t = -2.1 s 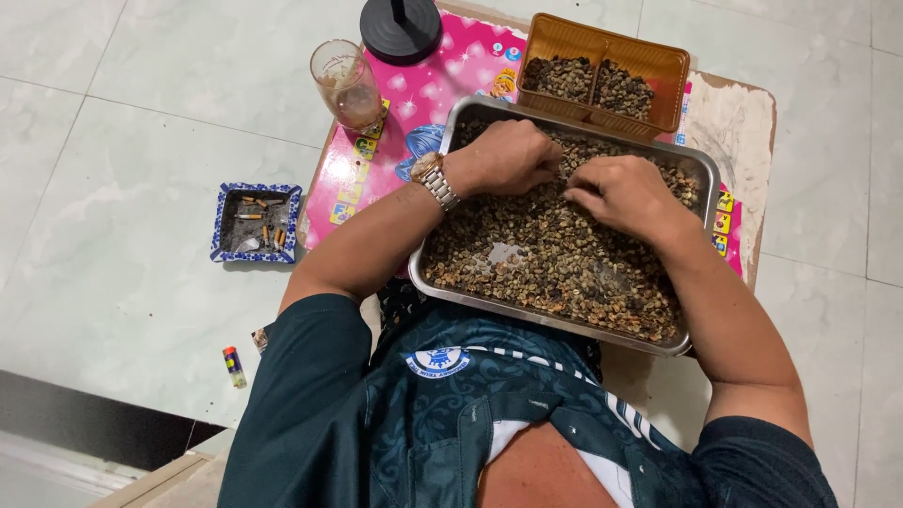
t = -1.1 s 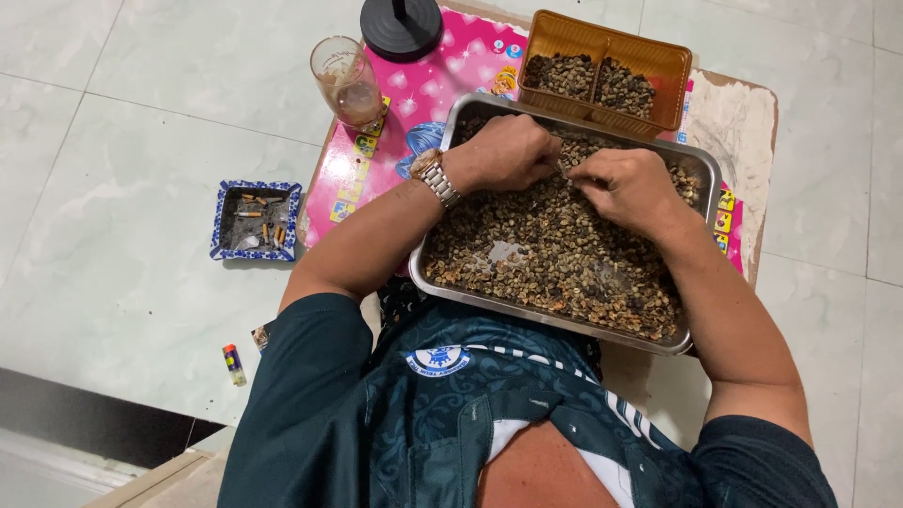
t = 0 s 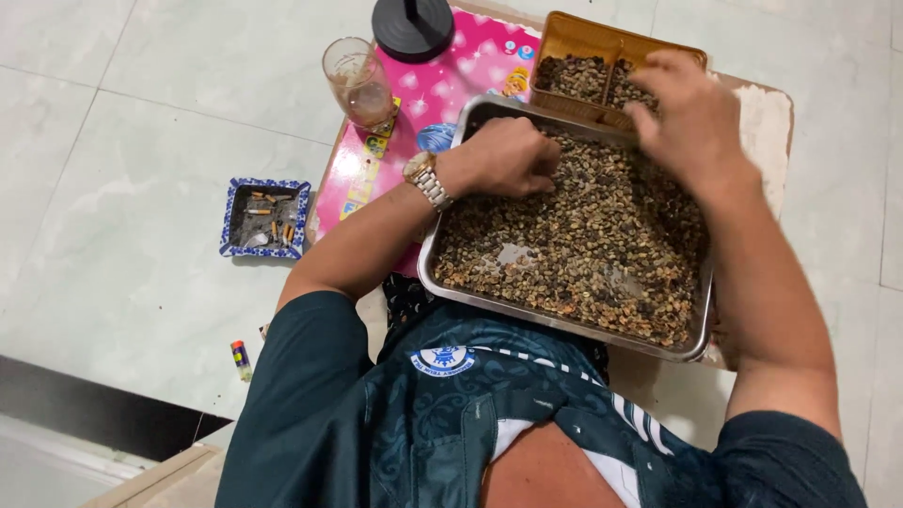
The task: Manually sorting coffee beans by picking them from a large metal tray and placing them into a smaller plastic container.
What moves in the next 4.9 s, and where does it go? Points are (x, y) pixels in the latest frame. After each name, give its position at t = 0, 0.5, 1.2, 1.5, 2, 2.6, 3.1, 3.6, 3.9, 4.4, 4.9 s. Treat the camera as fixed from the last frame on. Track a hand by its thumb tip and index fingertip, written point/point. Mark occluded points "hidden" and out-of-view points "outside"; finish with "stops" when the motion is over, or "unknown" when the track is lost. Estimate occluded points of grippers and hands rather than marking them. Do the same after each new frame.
coffee bean: hidden hidden hidden hidden hidden hidden hidden hidden (576, 182) (588, 160) hidden
left hand: (543, 182)/(537, 177) (539, 196)/(541, 189) (540, 177)/(539, 179) (542, 182)/(552, 165) (536, 192)/(531, 189) (538, 200)/(530, 187) (539, 207)/(538, 189) (537, 186)/(525, 186) (538, 185)/(525, 185) (539, 192)/(522, 193) (545, 199)/(525, 190)
right hand: (636, 103)/(630, 80) (577, 211)/(578, 200) (609, 135)/(600, 136) (612, 102)/(622, 36) (579, 202)/(577, 195) (585, 162)/(584, 161) (607, 161)/(605, 131) (581, 190)/(583, 189) (583, 182)/(585, 179) (596, 158)/(588, 161) (601, 170)/(596, 169)

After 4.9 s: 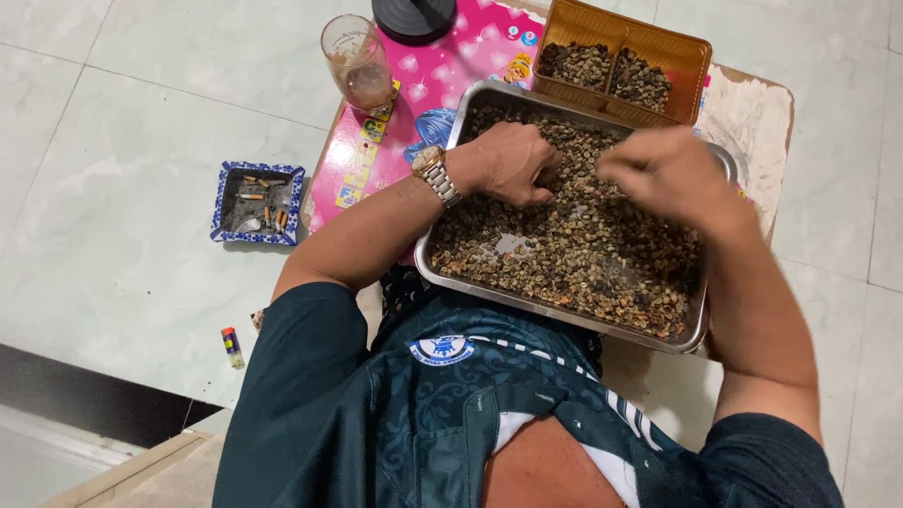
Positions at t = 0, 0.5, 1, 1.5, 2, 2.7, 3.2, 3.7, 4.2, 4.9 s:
left hand: (547, 193)/(527, 183) (541, 196)/(555, 166) (547, 174)/(529, 177) (553, 169)/(537, 161) (553, 162)/(549, 161) (548, 165)/(545, 160) (543, 178)/(535, 175) (555, 157)/(544, 148) (551, 155)/(551, 145) (542, 155)/(543, 161)
right hand: (606, 164)/(601, 163) (605, 149)/(596, 119) (579, 194)/(584, 189) (580, 181)/(594, 183) (577, 200)/(583, 191) (584, 177)/(591, 174) (580, 192)/(582, 181) (585, 183)/(588, 178) (586, 181)/(587, 178) (599, 157)/(597, 134)

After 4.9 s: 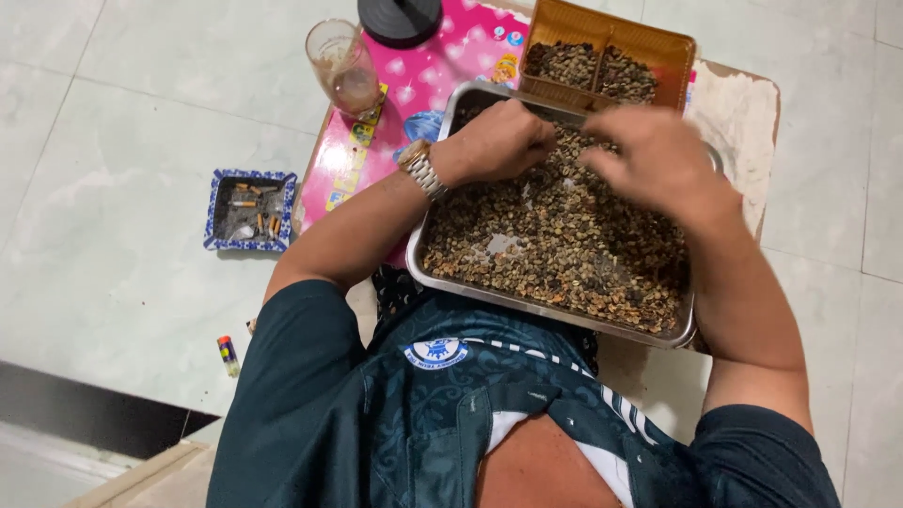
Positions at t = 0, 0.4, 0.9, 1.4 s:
left hand: (536, 151)/(538, 158) (590, 47)/(591, 59) (525, 185)/(528, 164) (538, 182)/(532, 184)
right hand: (594, 153)/(591, 130) (578, 208)/(579, 168) (581, 195)/(585, 189) (575, 206)/(577, 203)

